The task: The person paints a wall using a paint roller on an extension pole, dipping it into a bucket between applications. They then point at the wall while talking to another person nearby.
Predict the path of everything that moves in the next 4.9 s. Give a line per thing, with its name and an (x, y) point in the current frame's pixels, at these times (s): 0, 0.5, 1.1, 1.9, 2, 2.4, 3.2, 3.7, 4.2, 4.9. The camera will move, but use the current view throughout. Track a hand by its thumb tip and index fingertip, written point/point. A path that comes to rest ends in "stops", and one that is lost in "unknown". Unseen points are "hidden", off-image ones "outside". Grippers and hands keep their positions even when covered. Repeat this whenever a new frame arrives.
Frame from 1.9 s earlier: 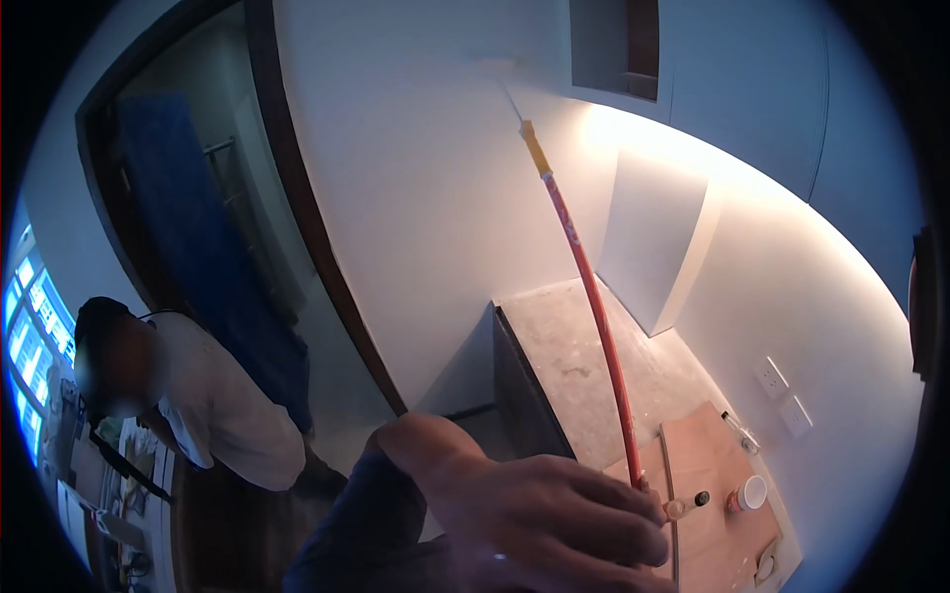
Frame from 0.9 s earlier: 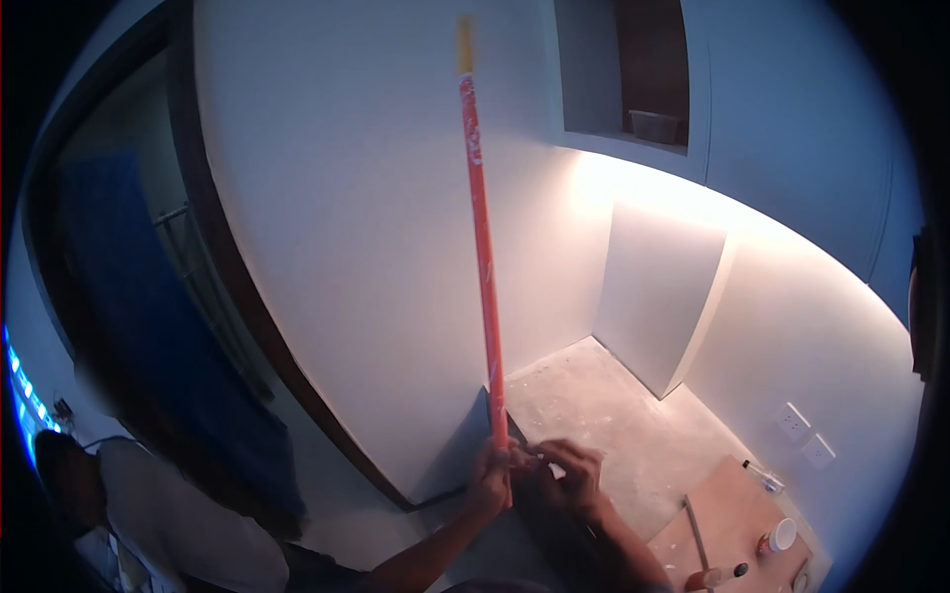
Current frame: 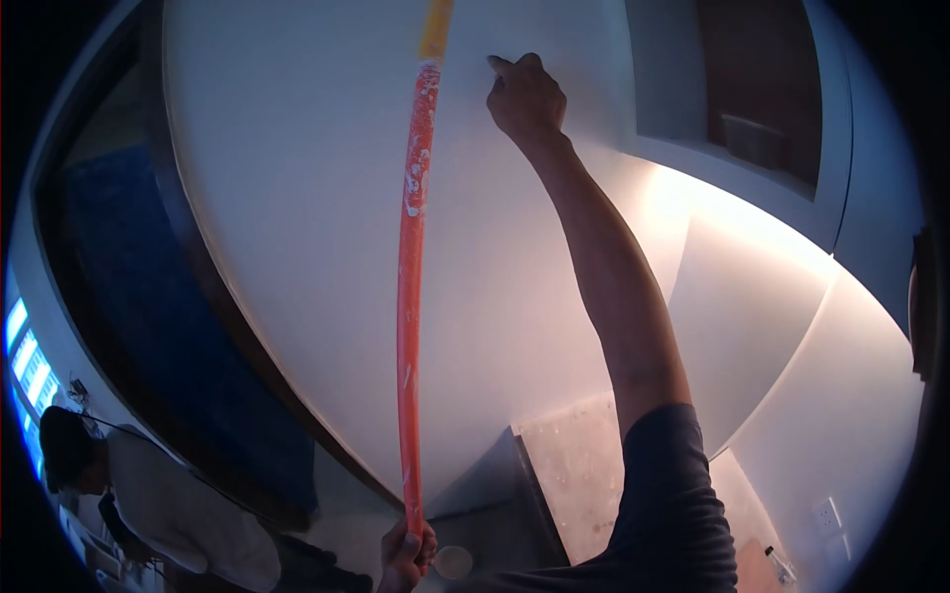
paint roller on red and yellow extension pole: (413, 230) (415, 228) (401, 231) (393, 359) (393, 358) (537, 260) (619, 496) (672, 518) (799, 436) (582, 571)
left hand: (411, 532)/(429, 533) (415, 536)/(435, 535) (418, 533)/(435, 532) (417, 537)/(436, 538) (417, 542)/(436, 542) outside (638, 557)/(649, 524) (688, 571)/(689, 525) (783, 483)/(776, 431) outside
right hand: (506, 83)/(494, 64) (489, 80)/(475, 68) (625, 305)/(611, 286) outside outside outside outside outside outside outside

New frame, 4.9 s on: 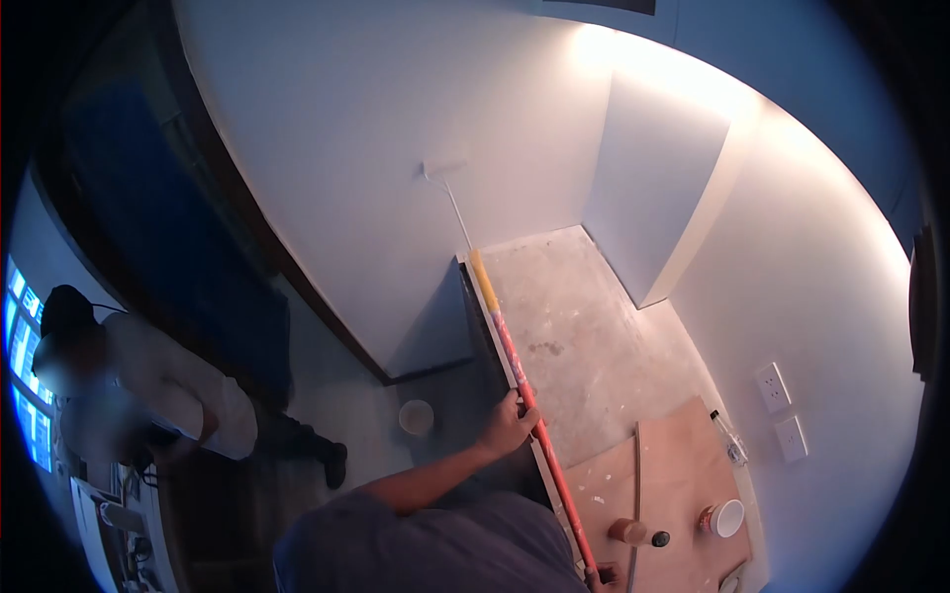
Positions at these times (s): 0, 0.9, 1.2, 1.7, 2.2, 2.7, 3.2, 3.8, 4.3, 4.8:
paint roller on red and yellow extension pole: (517, 366) (476, 355) (479, 402) (482, 412) (473, 418) (467, 405) (466, 419) (432, 452) (410, 438) (400, 434)
left hand: (537, 407)/(534, 401) (492, 369)/(494, 368) (491, 417)/(490, 418) (492, 421)/(490, 427) (482, 423)/(480, 430) (478, 419)/(478, 426) (475, 431)/(476, 437) (406, 470)/(403, 477) (364, 495)/(362, 500) (359, 478)/(358, 481)
right hand: (592, 568)/(592, 570) (555, 558)/(559, 561) (549, 577)/(552, 583) (550, 577)/(554, 583) (535, 585)/(538, 592) (538, 591)/outside (517, 590)/outside (505, 552)/(520, 559) (475, 497)/(491, 503) (461, 491)/(477, 495)

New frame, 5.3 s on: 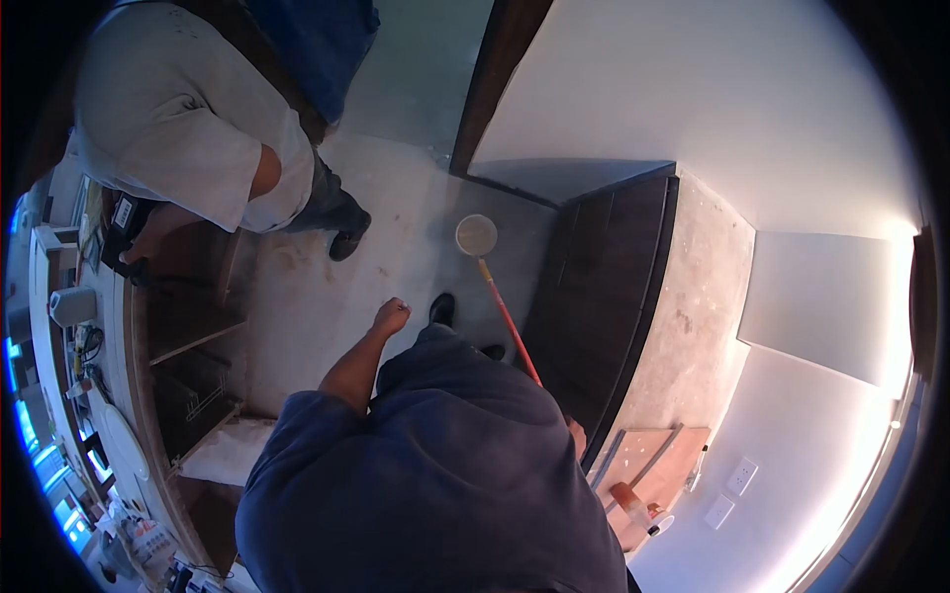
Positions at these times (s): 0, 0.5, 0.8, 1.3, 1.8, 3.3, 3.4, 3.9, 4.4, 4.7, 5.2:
paint roller on red and yellow extension pole: (500, 304) (503, 303) (505, 306) (507, 293) (508, 296) (516, 291) (517, 292) (497, 295) stops
left hand: (410, 308)/(404, 309) (411, 308)/(404, 307) (411, 306)/(405, 305) (410, 310)/(405, 310) (405, 309)/(399, 309) (409, 305)/(403, 306) (408, 307)/(403, 307) (407, 306)/(401, 306) (361, 287)/(325, 277) (344, 294)/(334, 289) (432, 319)/(427, 316)
right hand: (557, 418)/(560, 422) (557, 416)/(562, 422) (555, 408)/(563, 415) (567, 380)/(573, 386) (570, 397)/(575, 401) (602, 417)/(606, 406) (598, 418)/(602, 409) (576, 421)/(584, 419) (576, 429)/(583, 429) (572, 429)/(578, 430) (571, 431)/(575, 428)

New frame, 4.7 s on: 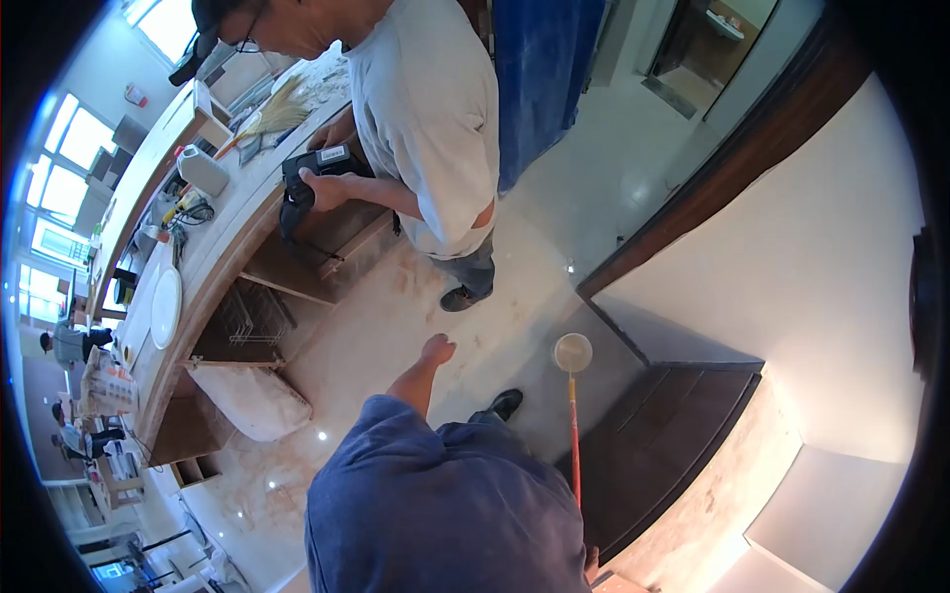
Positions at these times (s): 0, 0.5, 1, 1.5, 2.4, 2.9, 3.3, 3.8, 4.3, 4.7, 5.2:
paint roller on red and yellow extension pole: (573, 418) (574, 414) (569, 429) (549, 456) (543, 501) (542, 512) (542, 512) (541, 515) (536, 529) (533, 525) (534, 506)
left hand: (454, 344)/(446, 334) (513, 405)/(508, 401) (491, 380)/(489, 374) (489, 458)/(475, 447) (422, 369)/(419, 355) (423, 455)/(429, 442) (436, 441)/(438, 427) (440, 447)/(440, 435) (442, 433)/(445, 421) (432, 438)/(437, 435) (441, 451)/(444, 435)
right hand: (578, 548)/(582, 551) (575, 549)/(579, 548) (564, 549)/(569, 550) (529, 559)/(530, 564) (513, 567)/(514, 569) (507, 573)/(509, 575) (504, 570)/(506, 570) (504, 571)/(507, 572) (502, 580)/(506, 576) (504, 578)/(507, 575) (499, 572)/(500, 576)

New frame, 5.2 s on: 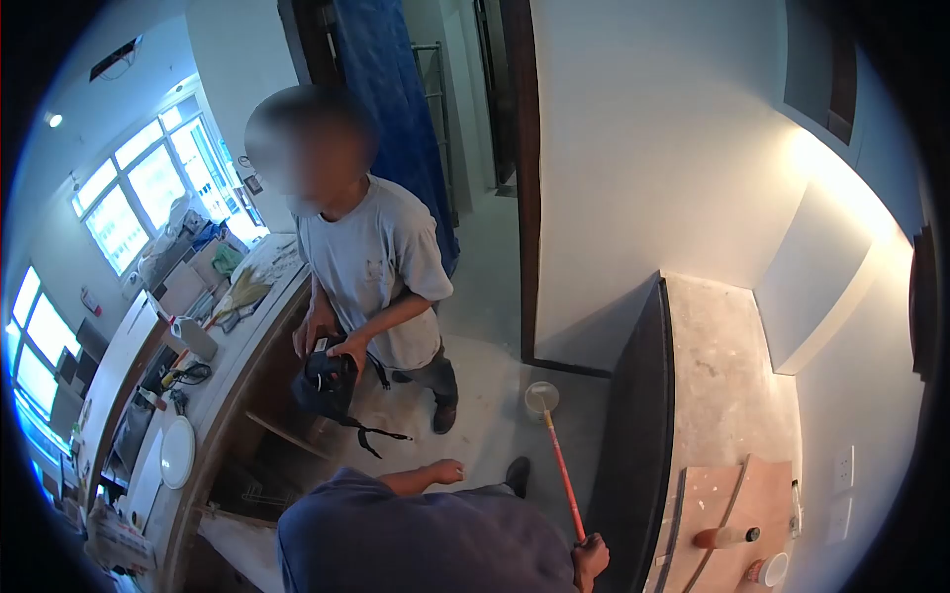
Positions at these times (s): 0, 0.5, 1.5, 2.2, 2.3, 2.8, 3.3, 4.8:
left hand: (465, 479)/(462, 471) (457, 480)/(454, 469) (476, 464)/(481, 445) (446, 482)/(442, 475) (452, 484)/(448, 476) (449, 487)/(445, 479) (461, 481)/(458, 472) (464, 482)/(465, 480)
right hand: (583, 542)/(587, 545) (582, 539)/(584, 542) (596, 531)/(598, 532) (592, 533)/(594, 535) (592, 532)/(594, 535) (592, 535)/(594, 537) (592, 540)/(594, 544) (578, 582)/(586, 580)

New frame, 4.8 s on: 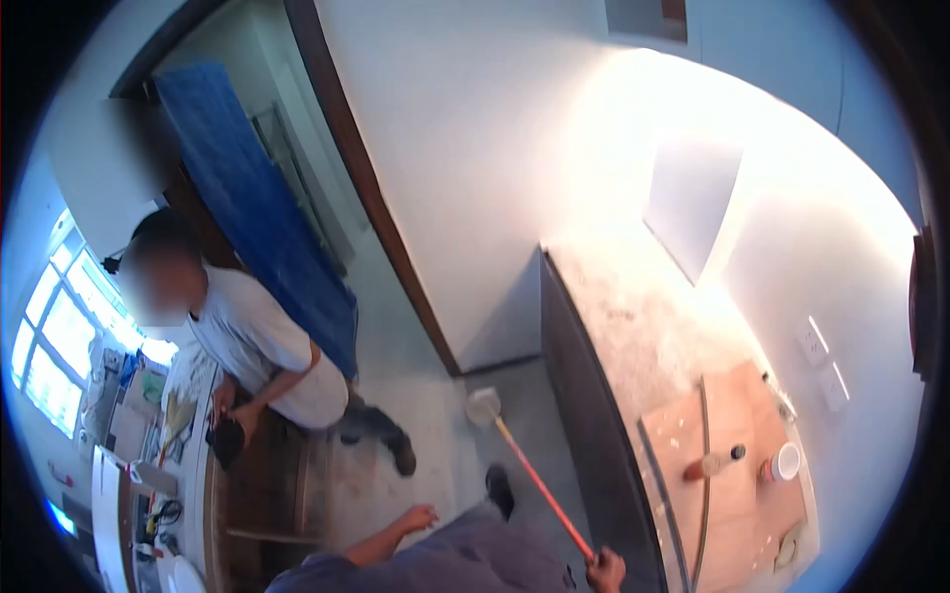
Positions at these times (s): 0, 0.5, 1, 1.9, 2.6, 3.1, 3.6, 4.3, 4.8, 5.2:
paint roller on red and yellow extension pole: (527, 466) (538, 399) (553, 256) (513, 48) hidden hidden outside (553, 199) (558, 322) (554, 374)

